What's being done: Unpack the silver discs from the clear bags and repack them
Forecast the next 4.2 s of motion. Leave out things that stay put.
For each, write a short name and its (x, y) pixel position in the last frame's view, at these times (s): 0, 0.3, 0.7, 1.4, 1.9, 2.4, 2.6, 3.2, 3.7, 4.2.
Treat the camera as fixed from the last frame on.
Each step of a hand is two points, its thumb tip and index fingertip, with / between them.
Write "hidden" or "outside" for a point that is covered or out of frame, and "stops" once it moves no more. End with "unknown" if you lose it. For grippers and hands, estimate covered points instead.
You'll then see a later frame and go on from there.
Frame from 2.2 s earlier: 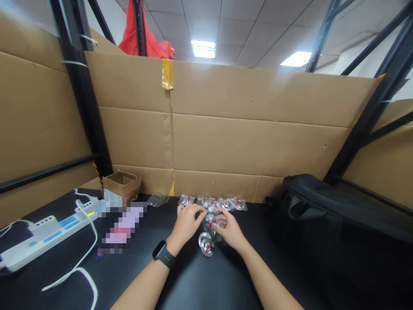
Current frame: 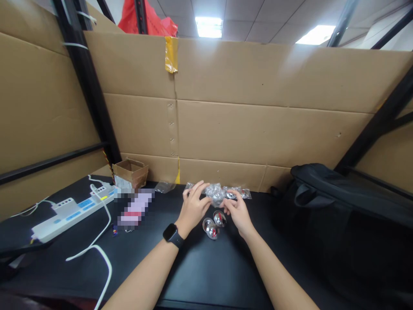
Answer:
clear plastic bag: (215, 194) (165, 184) hidden hidden hidden hidden hidden hidden hidden hidden
clear plastic bag: (190, 186) (190, 186) (190, 186) (200, 198) (216, 207) (213, 204) (205, 204) (204, 210) (202, 210) (206, 210)
silver disc with red tab: (192, 188) (192, 188) (192, 188) (204, 198) (215, 207) (209, 202) (202, 203) (200, 208) (199, 207) (203, 207)
left hand: (209, 202)/(211, 202) (165, 182)/(164, 184) (180, 187)/(179, 180) (201, 200)/(202, 200) (216, 209)/(217, 200) (208, 201)/(209, 195) (200, 198)/(202, 189) (201, 198)/(209, 187) (202, 199)/(207, 191) (203, 199)/(206, 195)
right hand: (224, 200)/(226, 193) (224, 201)/(227, 193) (228, 201)/(230, 193) (220, 209)/(219, 201) (219, 206)/(217, 196) (226, 208)/(220, 200) (226, 210)/(220, 198) (225, 209)/(220, 201) (222, 212)/(218, 202) (218, 216)/(213, 205)

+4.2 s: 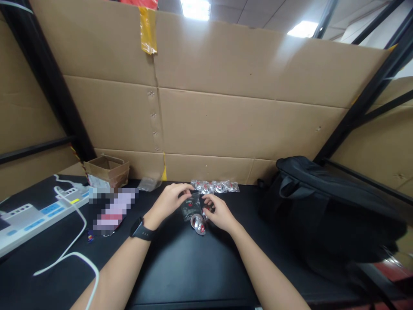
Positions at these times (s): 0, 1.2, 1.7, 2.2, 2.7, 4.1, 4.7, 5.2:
clear plastic bag: (194, 206) (194, 190) (197, 192) (152, 176) (152, 182) hidden hidden hidden
silver disc with red tab: (192, 203) (187, 217) stops
clear plastic bag: (197, 185) (197, 185) (197, 185) (197, 185) (197, 185) (203, 198) (203, 197) (203, 201)
silver disc with red tab: (199, 185) (199, 185) (199, 185) (199, 185) (199, 185) (203, 197) (204, 199) (205, 205)
left hand: (191, 195)/(194, 190) (181, 182)/(182, 179) (194, 196)/(200, 190) (143, 178)/(147, 169) (146, 191)/(153, 183) (199, 195)/(202, 187) (201, 195)/(197, 188) (204, 198)/(199, 190)
right hand: (207, 211)/(202, 200) (207, 206)/(200, 196) (207, 202)/(204, 193) (206, 207)/(203, 199) (211, 202)/(208, 198) (208, 201)/(208, 196) (201, 212)/(204, 191) (203, 208)/(202, 198)

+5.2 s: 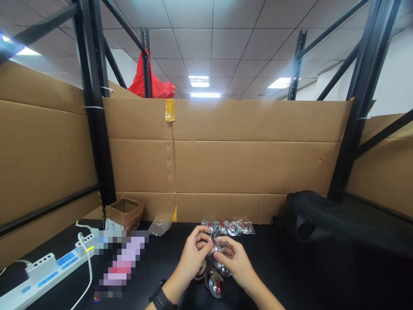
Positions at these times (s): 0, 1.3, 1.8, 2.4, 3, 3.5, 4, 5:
clear plastic bag: (215, 247) (221, 234) (211, 239) (214, 235) (214, 244) (210, 254) (223, 239) (215, 246)
silver disc with red tab: (217, 252) (222, 272) stops
left hand: (215, 244)/(210, 233) (219, 252)/(214, 237) (206, 237)/(198, 222) (210, 245)/(211, 233) (207, 238)/(201, 228) (208, 240)/(207, 229) (217, 254)/(221, 242) (213, 243)/(215, 243)
right hand: (215, 256)/(214, 243) (233, 233)/(238, 225) (221, 248)/(225, 231) (222, 246)/(220, 232) (222, 244)/(226, 236) (219, 248)/(221, 245) (227, 237)/(232, 239) (219, 242)/(221, 244)

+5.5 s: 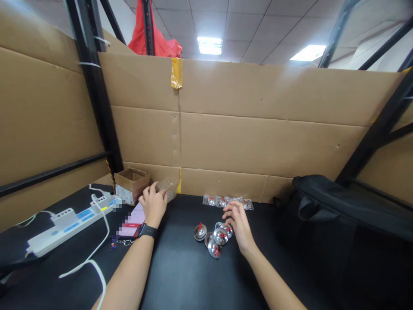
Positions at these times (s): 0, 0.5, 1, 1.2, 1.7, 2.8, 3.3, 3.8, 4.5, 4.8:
clear plastic bag: (210, 200) (210, 200) (214, 201) (208, 207) (221, 211) (219, 211) (218, 217) (218, 219) (222, 223) (224, 222)
silver disc with red tab: (211, 200) (211, 200) (214, 201) (207, 206) (220, 207) (218, 208) (217, 214) (215, 218) (218, 221) (219, 220)
left hand: (166, 192)/(167, 192) (177, 194)/(175, 191) (209, 208)/(212, 200) (201, 204)/(205, 203) (214, 208)/(215, 206) (211, 206)/(212, 205) (213, 211)/(212, 210) (213, 211)/(213, 212) (217, 212)/(218, 204) (216, 217)/(215, 216)
right hand: (234, 207)/(230, 204) (245, 204)/(238, 201) (245, 202)/(241, 200) (239, 205)/(238, 202) (223, 218)/(226, 207) (225, 218)/(226, 209) (224, 220)/(225, 210) (224, 220)/(224, 215) (225, 219)/(218, 217) (227, 216)/(223, 215)

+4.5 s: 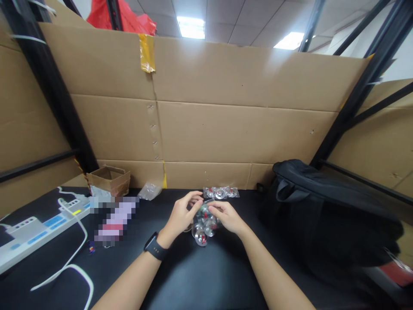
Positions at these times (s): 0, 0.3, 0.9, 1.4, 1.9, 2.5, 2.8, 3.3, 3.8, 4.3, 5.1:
clear plastic bag: (205, 213) (208, 211) (210, 210) (209, 216) (211, 200) (151, 185) (151, 187) (147, 191) (151, 189) (154, 192) (154, 192)
silver disc with red tab: (204, 211) (205, 210) (214, 247) stops
clear plastic bag: hidden hidden hidden hidden hidden hidden hidden hidden (217, 191) (219, 193) (206, 204)
silver disc with red tab: hidden hidden hidden hidden hidden hidden hidden hidden (217, 191) (218, 193) (207, 205)
left hand: (202, 203)/(203, 195) (201, 207)/(201, 206) (204, 207)/(204, 199) (206, 209)/(205, 202) (202, 208)/(207, 204) (156, 189)/(155, 192) (162, 187)/(158, 191) (166, 192)/(159, 192) (169, 193)/(165, 190) (182, 197)/(185, 192) (198, 200)/(200, 196)
right hand: (209, 208)/(203, 207) (212, 205)/(209, 205) (217, 197)/(215, 198) (210, 209)/(211, 201) (213, 204)/(217, 193) (217, 198)/(225, 188) (217, 198)/(224, 189) (216, 200)/(222, 190) (217, 202)/(218, 198) (221, 200)/(215, 188) (208, 208)/(209, 192)

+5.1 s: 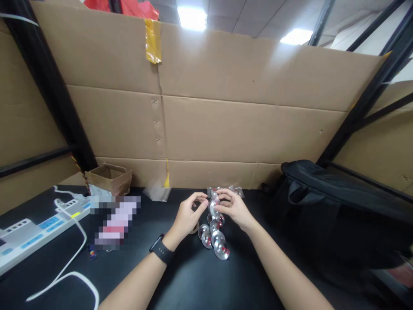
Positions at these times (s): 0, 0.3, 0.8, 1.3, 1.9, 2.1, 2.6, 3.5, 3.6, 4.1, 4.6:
clear plastic bag: (214, 205) (216, 212) (216, 210) (218, 210) (216, 211) (216, 209) (205, 212) (208, 202) (211, 206) (212, 213) (215, 212)
silver disc with red tab: (215, 206) (216, 211) (217, 210) (218, 211) (216, 213) (216, 211) (206, 214) (217, 203) (219, 206) (218, 218) (216, 220)
left hand: (206, 200)/(207, 196) (213, 210)/(212, 205) (210, 207)/(211, 211) (215, 208)/(217, 211) (213, 206)/(214, 209) (209, 203)/(211, 205) (203, 197)/(204, 200) (192, 198)/(192, 204) (197, 206)/(197, 211) (200, 223)/(200, 224) (202, 198)/(209, 194)
right hand: (216, 209)/(217, 192) (218, 211)/(220, 196) (222, 205)/(222, 196) (223, 204)/(222, 200) (223, 202)/(223, 200) (221, 202)/(218, 201) (215, 216)/(212, 205) (225, 210)/(225, 200) (227, 208)/(227, 200) (223, 211)/(223, 206) (228, 203)/(228, 196)

